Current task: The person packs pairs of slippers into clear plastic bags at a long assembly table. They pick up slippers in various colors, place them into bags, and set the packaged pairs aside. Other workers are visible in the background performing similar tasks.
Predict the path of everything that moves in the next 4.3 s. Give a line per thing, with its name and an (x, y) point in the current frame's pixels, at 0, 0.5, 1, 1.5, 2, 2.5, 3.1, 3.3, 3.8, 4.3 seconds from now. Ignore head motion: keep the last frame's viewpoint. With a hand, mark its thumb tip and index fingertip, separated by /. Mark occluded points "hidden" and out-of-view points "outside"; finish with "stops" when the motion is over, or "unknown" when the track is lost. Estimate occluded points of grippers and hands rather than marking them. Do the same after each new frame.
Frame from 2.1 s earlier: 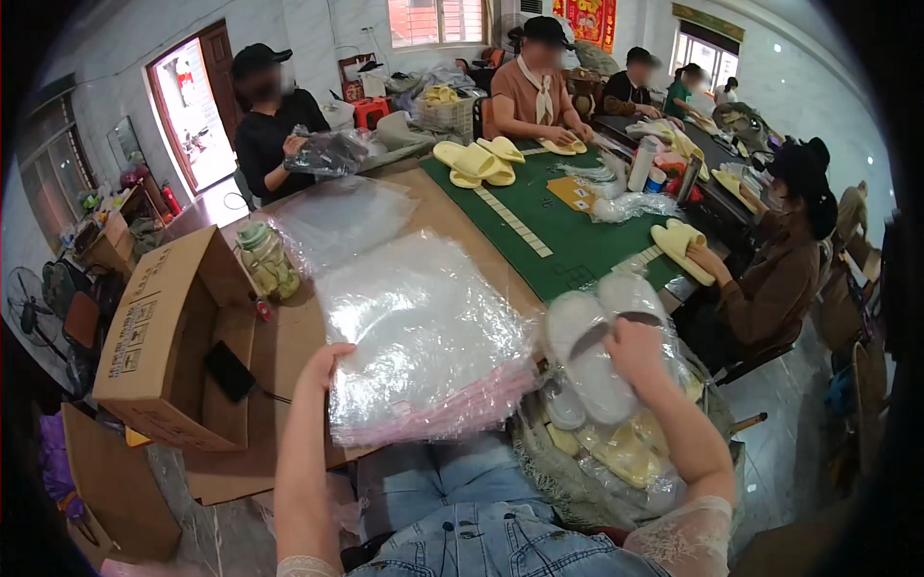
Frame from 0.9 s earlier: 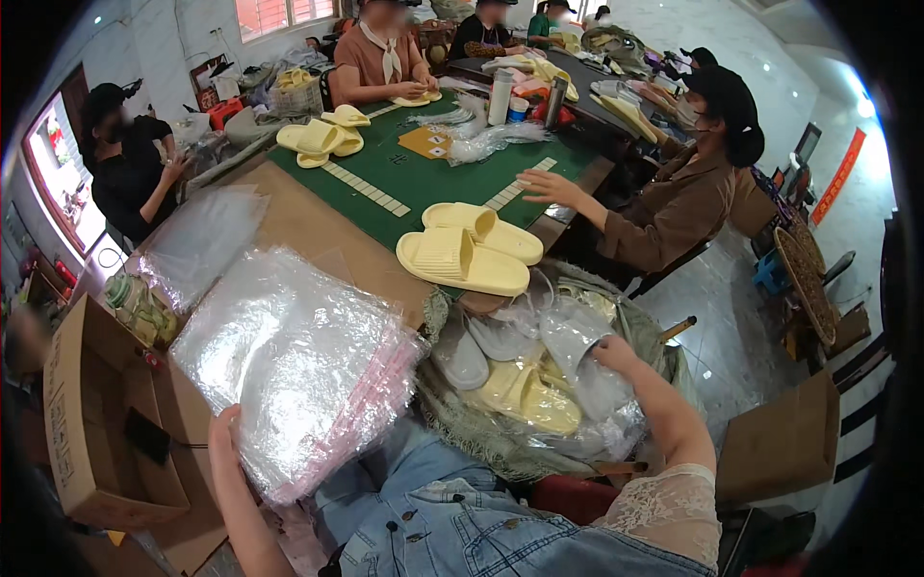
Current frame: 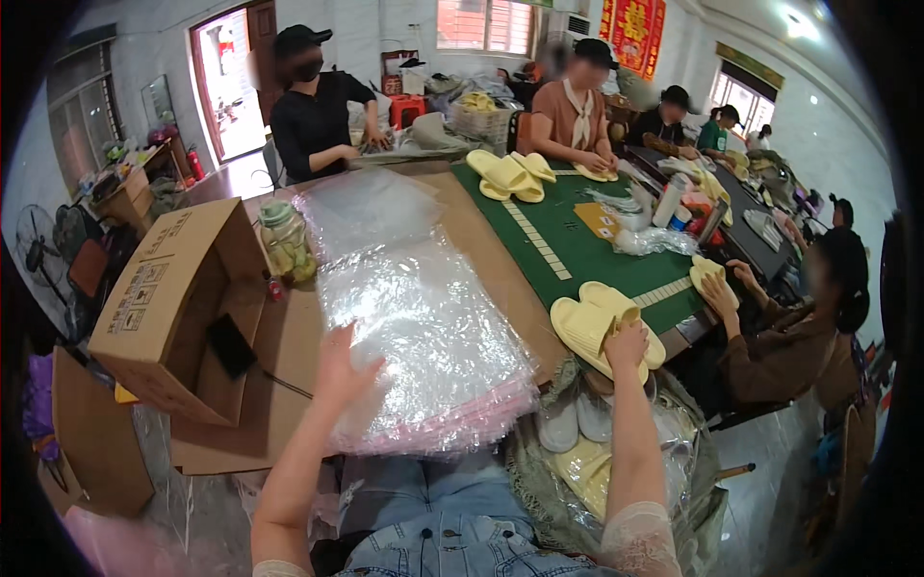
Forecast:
pair of yellow slippers: (603, 329) (598, 360) (470, 456) (485, 410) (482, 411) (486, 411) (449, 371) (434, 336) (436, 339) (432, 344)
clear plastic bag: (426, 343) (426, 343) (426, 343) (426, 343) (423, 320) (412, 335) (412, 346) (415, 352) (429, 354) (426, 358)
left hand: (382, 368)/(357, 321) (418, 389)/(421, 362) (414, 352)/(424, 337) (436, 366)/(438, 343) (426, 339)/(411, 304) (432, 389)/(435, 371) (449, 394)/(455, 386) (454, 421)/(461, 411) (393, 353)/(382, 319) (375, 356)/(364, 334)
right hand: (613, 333)/(625, 329) (605, 357)/(610, 355) (486, 455)/(496, 444) (482, 406)/(501, 406) (481, 411)/(498, 409) (483, 410)/(501, 408) (454, 367)/(470, 369) (433, 329)/(449, 335) stops

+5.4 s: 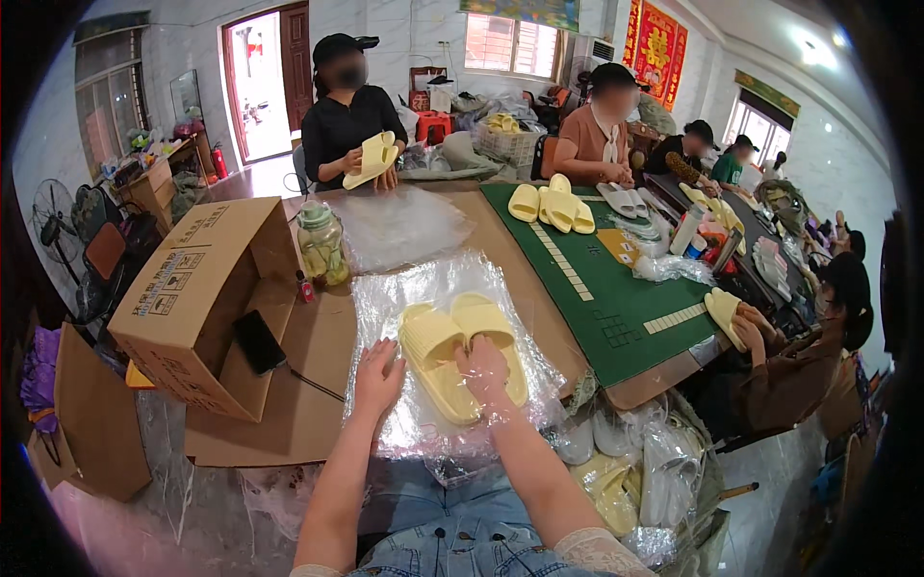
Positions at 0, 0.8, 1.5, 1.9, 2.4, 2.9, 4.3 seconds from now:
pair of yellow slippers: (462, 353) (461, 354) (459, 354) (459, 354) (460, 350) (455, 352) (722, 412)
clear plastic bag: (456, 366) (455, 367) (453, 365) (453, 365) (457, 362) (453, 366) (724, 413)
right hand: (457, 344)/(472, 348) (457, 346)/(472, 349) (469, 435)/(470, 413) (496, 352)/(502, 355) (458, 344)/(477, 349) (446, 343)/(462, 346) (738, 407)/(745, 413)

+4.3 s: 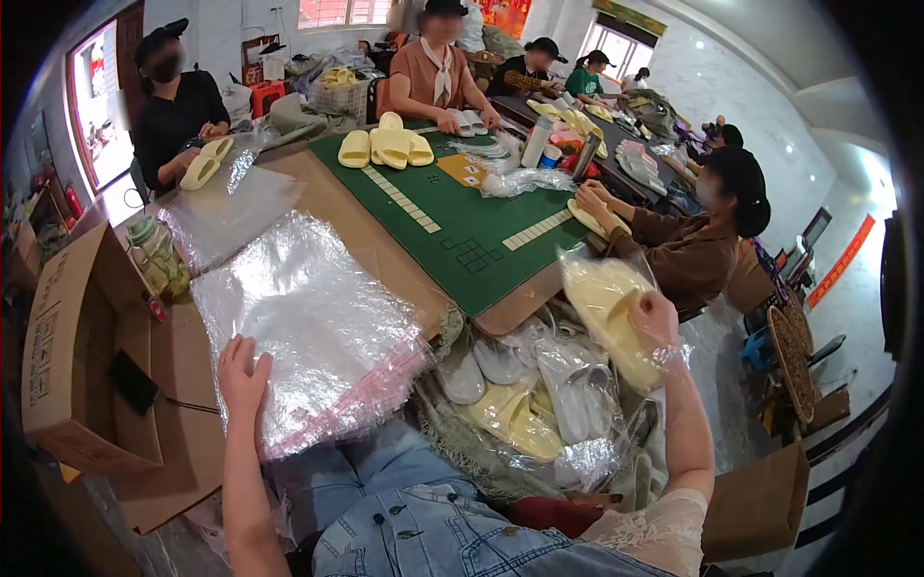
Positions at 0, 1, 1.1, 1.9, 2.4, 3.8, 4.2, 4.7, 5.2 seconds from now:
pair of yellow slippers: (614, 314) (571, 385) (568, 384) (525, 403) (286, 295) (297, 313) stops
clear plastic bag: (616, 314) (573, 391) (570, 390) (532, 408) (295, 305) (315, 323) stops
green woven sack: (534, 426) (534, 426) (534, 426) (534, 426) (534, 426) (542, 407) (548, 390) (539, 395) (552, 400)
bagged pair of grey slippers: (479, 365) (479, 365) (479, 365) hidden hidden (469, 381) (456, 385) (474, 379) (454, 372)
left hand: (263, 360)/(248, 343) (259, 358)/(249, 342) (257, 358)/(248, 342) (259, 361)/(250, 345) (256, 366)/(243, 347) (449, 432)/(442, 426) (420, 446)/(428, 434) (414, 448)/(425, 434) (425, 454)/(432, 444)
right hand: (631, 306)/(641, 310) (575, 369)/(583, 372) (577, 375)/(586, 376) (530, 404)/(539, 393) (313, 295)/(321, 285) (469, 430)/(455, 387) (442, 447)/(425, 427) (516, 369)/(536, 335) (443, 405)/(453, 363)

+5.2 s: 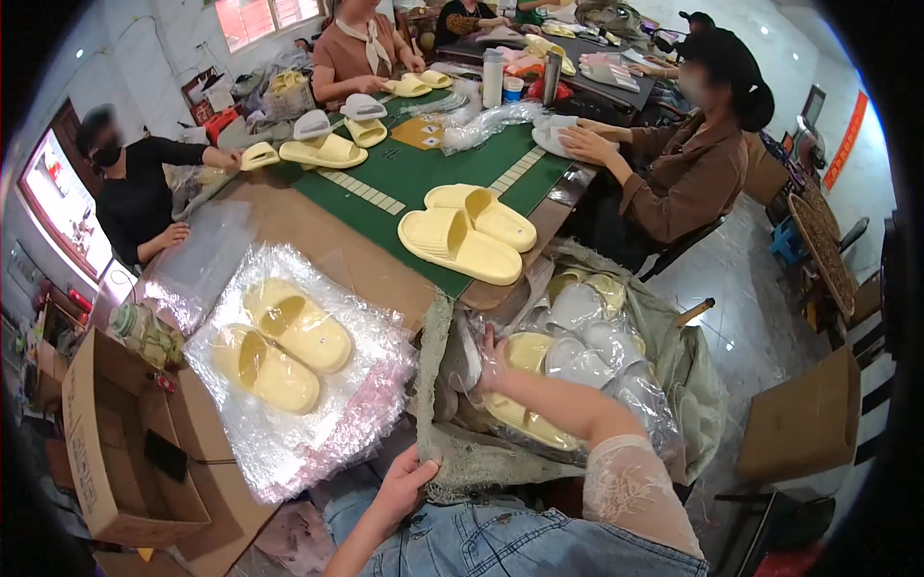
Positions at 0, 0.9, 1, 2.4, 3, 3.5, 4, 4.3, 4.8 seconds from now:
bagged pair of grey slippers: (603, 375) (603, 375) (603, 375) (536, 412) (505, 408) stops
pair of yellow slippers: (282, 343) (282, 343) (282, 343) (282, 343) (282, 343) (275, 345) (320, 374) (523, 334) (584, 342)
clear plastic bag: (290, 353) (290, 353) (290, 353) (290, 353) (276, 371) (292, 351) (311, 379) (506, 378) (585, 355)
green woven sack: (563, 378) (563, 382) (563, 381) (563, 378) (535, 412) stops
bagged pair of yellow slippers: (525, 389) (509, 386) (507, 388) hidden hidden hidden hidden hidden hidden
left hand: (436, 461)/(446, 445) (420, 452)/(428, 431) (420, 452)/(428, 431) (402, 435)/(423, 429) (347, 464)/(343, 451) (282, 399)/(256, 378) (291, 395)/(250, 383) (290, 397)/(256, 384) (284, 402)/(253, 386)
right hand: (467, 384)/(467, 339) (505, 436)/(492, 417) (510, 436)/(497, 415) (524, 416)/(506, 380) (393, 371)/(386, 346) (273, 343)/(292, 329) (350, 345)/(366, 338) (578, 290)/(592, 291) (595, 342)/(601, 342)

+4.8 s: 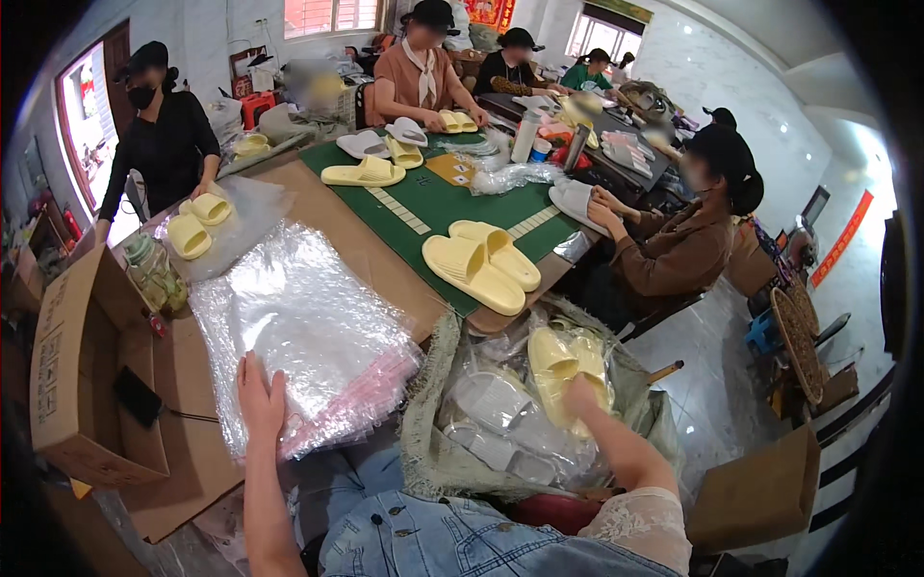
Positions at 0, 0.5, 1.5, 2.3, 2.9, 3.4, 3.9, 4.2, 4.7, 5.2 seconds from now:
pair of yellow slippers: (481, 265) (476, 262) (468, 316) (364, 383) (310, 322) (304, 327) (303, 328) (306, 327) (313, 323) (303, 330)
left hand: (279, 376)/(251, 353) (287, 377)/(259, 355) (313, 372)/(315, 359) (345, 382)/(345, 354) (322, 390)/(315, 354) (289, 364)/(282, 342) (283, 366)/(280, 347) (282, 366)/(280, 347) (278, 359)/(272, 343) (155, 378)/(114, 381)
right hand: (570, 387)/(575, 388) (506, 273)/(517, 257) (479, 317)/(480, 308) (363, 375)/(371, 364) (306, 333)/(311, 308) (313, 347)/(313, 330) (315, 346)/(312, 335) (316, 347)/(313, 335) (326, 343)/(326, 329) (320, 348)/(318, 336)

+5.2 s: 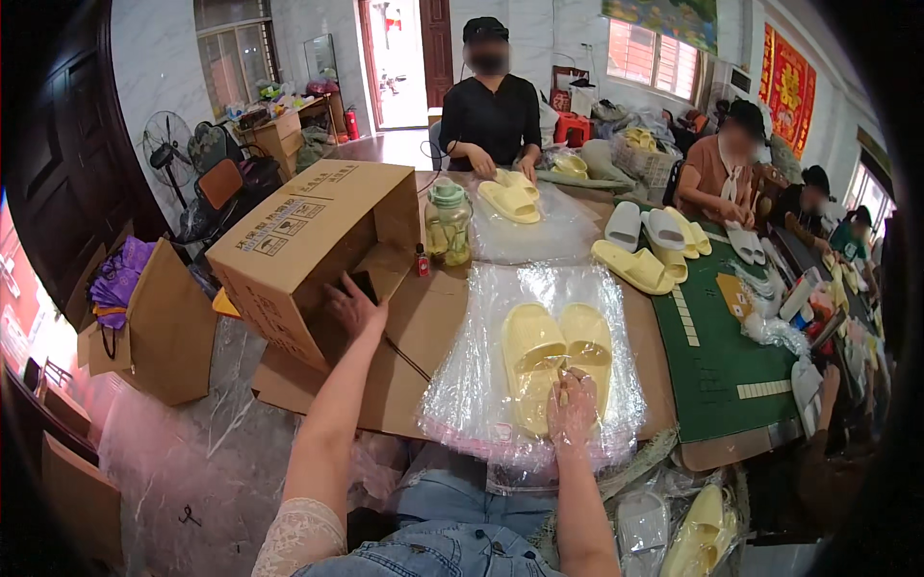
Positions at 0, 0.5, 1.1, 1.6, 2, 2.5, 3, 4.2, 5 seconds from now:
pair of yellow slippers: (557, 364) (555, 364) (556, 364) (560, 360) (560, 362) (559, 369) (554, 364) (676, 524) (678, 499)
clear plastic bag: (549, 375) (547, 377) (548, 377) (551, 373) (553, 376) (554, 384) (551, 379) (675, 531) (677, 507)
pair of grey slippers: (807, 392) (807, 392) (807, 392) (807, 392) (807, 392) (807, 392) (807, 392) (807, 392) (706, 390)
left hand: (384, 299)/(342, 274) (377, 296)/(338, 271) (385, 299)/(345, 271) (535, 376)/(537, 334) (526, 377)/(528, 342) (519, 370)/(523, 345) (513, 361)/(515, 339) (501, 352)/(500, 336) (506, 360)/(504, 344)
right hand: (558, 387)/(563, 376) (558, 388)/(565, 376) (559, 388)/(564, 377) (563, 387)/(566, 374) (558, 389)/(564, 376) (587, 452)/(592, 449) (550, 357)/(568, 364) (687, 513)/(693, 513) (719, 409)/(736, 383)

